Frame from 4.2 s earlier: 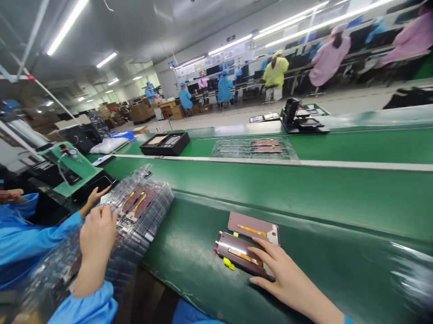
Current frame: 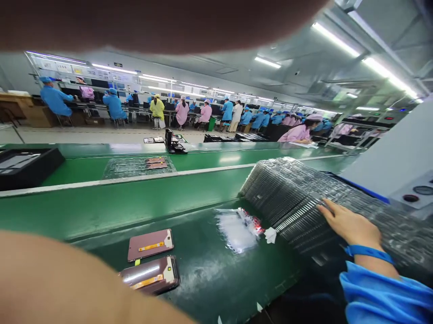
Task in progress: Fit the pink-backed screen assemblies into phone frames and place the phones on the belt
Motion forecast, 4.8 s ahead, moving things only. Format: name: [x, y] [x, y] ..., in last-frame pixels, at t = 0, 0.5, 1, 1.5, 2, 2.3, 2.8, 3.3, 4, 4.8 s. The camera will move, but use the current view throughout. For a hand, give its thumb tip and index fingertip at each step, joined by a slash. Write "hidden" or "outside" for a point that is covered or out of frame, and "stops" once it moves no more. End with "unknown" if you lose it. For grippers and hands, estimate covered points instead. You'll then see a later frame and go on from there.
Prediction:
pink-backed screen assembly: [149, 276] [149, 276] [149, 279] [146, 260] [163, 286] [158, 282] [165, 291] [164, 286] [141, 246] [153, 238]
clear plastic tray: [325, 191] [286, 179] stops
right hand: [307, 207]/[314, 202] [266, 214]/[277, 193] [127, 319]/[119, 292] [144, 283]/[133, 271] [153, 251]/[148, 252] [147, 281]/[140, 283] [148, 266]/[145, 270] [138, 299]/[137, 303] [236, 211]/[236, 217] [167, 255]/[167, 250]

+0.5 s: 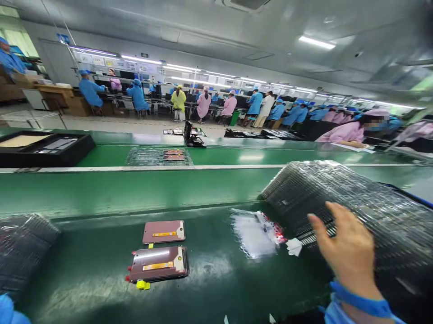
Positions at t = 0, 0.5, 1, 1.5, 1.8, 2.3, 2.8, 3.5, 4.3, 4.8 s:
pink-backed screen assembly: [158, 264] [157, 264] [156, 247] [171, 275] [167, 270] [173, 281] [173, 277] [152, 233] [165, 228] [169, 227]
pink-backed screen assembly: hidden hidden hidden [147, 256] [147, 256] [147, 256] [147, 256] [147, 256] [147, 256] [160, 262]
right hand: [297, 222]/[316, 201] [135, 294]/[129, 269] [152, 268]/[143, 254] [164, 240]/[158, 240] [156, 267]/[149, 267] [157, 253]/[154, 256] [147, 282]/[145, 284] [256, 213]/[255, 219] [176, 245]/[176, 241] [146, 279]/[141, 270]

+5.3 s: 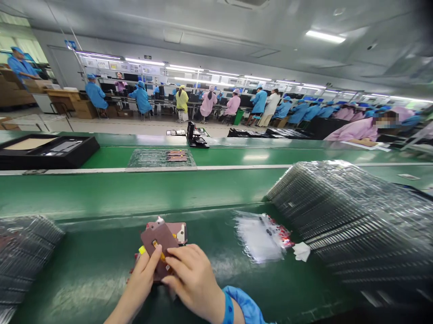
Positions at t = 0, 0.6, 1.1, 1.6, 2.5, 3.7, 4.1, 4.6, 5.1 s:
pink-backed screen assembly: [163, 249] [171, 277] [177, 291] [172, 289] [157, 226] [165, 232] stops
phone frame: hidden hidden hidden hidden [274, 185] [274, 185] [274, 185] [258, 184] [225, 176]
blue protective film: hidden hidden hidden hidden hidden [267, 186] [267, 186] [257, 185] [226, 172]
clear film with red tab: hidden hidden hidden hidden [258, 233] [266, 238] hidden hidden hidden
left hand: [142, 252]/[144, 249] [155, 258]/[156, 260] [163, 272]/[164, 271] [151, 254]/[149, 266] [128, 225]/[122, 206] [123, 233]/[119, 221] [194, 196]/[192, 186] [227, 188]/[221, 176] [190, 156]/[192, 160]
right hand: [146, 280]/[146, 260] [158, 266]/[151, 264] [162, 253]/[158, 255] [147, 291]/[149, 294] [250, 215]/[253, 218] [141, 300]/[143, 264] [193, 237]/[192, 240] unknown

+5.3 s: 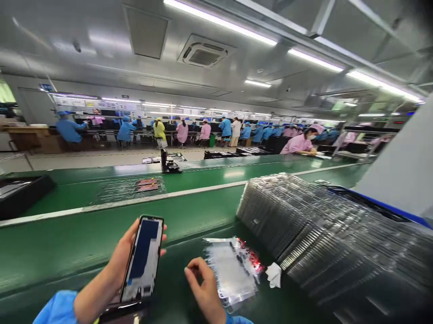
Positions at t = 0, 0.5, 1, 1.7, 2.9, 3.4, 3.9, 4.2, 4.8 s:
pink-backed screen assembly: [116, 291] [116, 291] [116, 291] [116, 291] [116, 291] [116, 291] [117, 291] [114, 289] [150, 279]
phone frame: [143, 259] outside outside outside outside outside outside outside outside
blue protective film: [142, 251] outside outside outside [195, 278] [206, 277] [203, 270] stops
left hand: [124, 224]/[141, 229] outside/[105, 291] outside/[102, 295] outside/[97, 292] [37, 314]/[71, 298] outside/[28, 290] outside/[33, 291] outside/[34, 290] [23, 316]/[52, 286]
right hand: [167, 275]/[167, 280] [124, 304]/[119, 303] [116, 309]/[111, 311] [116, 314]/[111, 313] [193, 259]/[192, 251] [190, 258]/[190, 248] [91, 318]/[87, 306] [91, 322]/[88, 319] [150, 265]/[139, 268]

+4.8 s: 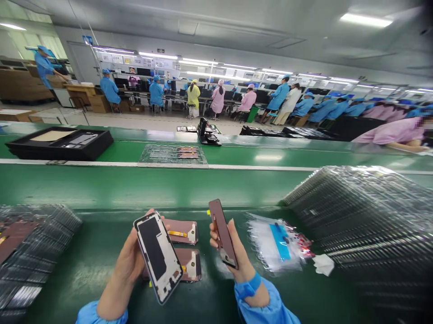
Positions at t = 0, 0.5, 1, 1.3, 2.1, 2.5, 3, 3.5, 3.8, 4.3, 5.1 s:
pink-backed screen assembly: [223, 233] [222, 249] [209, 259] [206, 259] [203, 264] [214, 258] [225, 252] [222, 254] [221, 255] [224, 251] [230, 254]
phone frame: [158, 257] [181, 274] [182, 273] [183, 272] [180, 257] [188, 271] [183, 283] [183, 285] [182, 289] [178, 287] [180, 280]
left hand: [120, 228]/[128, 214] [141, 264]/[156, 234] [153, 267]/[159, 233] [152, 269]/[160, 233] [159, 275]/[162, 234] [150, 267]/[158, 232] [139, 259]/[157, 251] [138, 263]/[169, 244] [135, 265]/[172, 254] [128, 249]/[170, 243] [139, 261]/[153, 251]
right hand: [209, 221]/[193, 220] [199, 270]/[193, 232] [184, 297]/[175, 248] [184, 304]/[175, 249] [169, 305]/[172, 249] [185, 295]/[183, 244] [193, 290]/[197, 238] [194, 300]/[194, 237] [195, 308]/[193, 239] [202, 302]/[195, 237] [206, 296]/[199, 235]

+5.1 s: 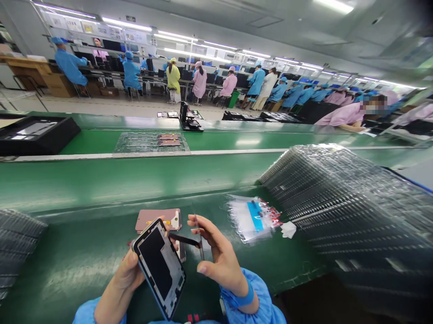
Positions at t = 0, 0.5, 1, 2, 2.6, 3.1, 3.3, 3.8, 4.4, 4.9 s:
pink-backed screen assembly: [200, 241] [185, 248] [187, 245] [176, 250] [174, 251] [171, 253] [168, 255] [165, 258] [170, 247] [166, 224]
phone frame: [160, 267] [159, 262] [168, 261] [161, 242] [160, 244] [157, 247] [156, 251] [153, 257] [169, 249] [165, 226]
left hand: [115, 257]/[131, 244] [116, 267]/[134, 224] [130, 275]/[142, 226] [133, 269]/[142, 225] [137, 266]/[143, 225] [133, 274]/[142, 225] [130, 279]/[139, 228] [123, 287]/[132, 232] [131, 228]/[141, 222] [121, 220]/[146, 219]
right hand: [183, 279]/[177, 221] [163, 296]/[158, 237] [165, 291]/[160, 233] [147, 295]/[152, 239] [145, 296]/[151, 239] [143, 298]/[150, 241] [141, 301]/[149, 243] [138, 305]/[147, 245] [154, 267]/[159, 225] [165, 249]/[153, 248]

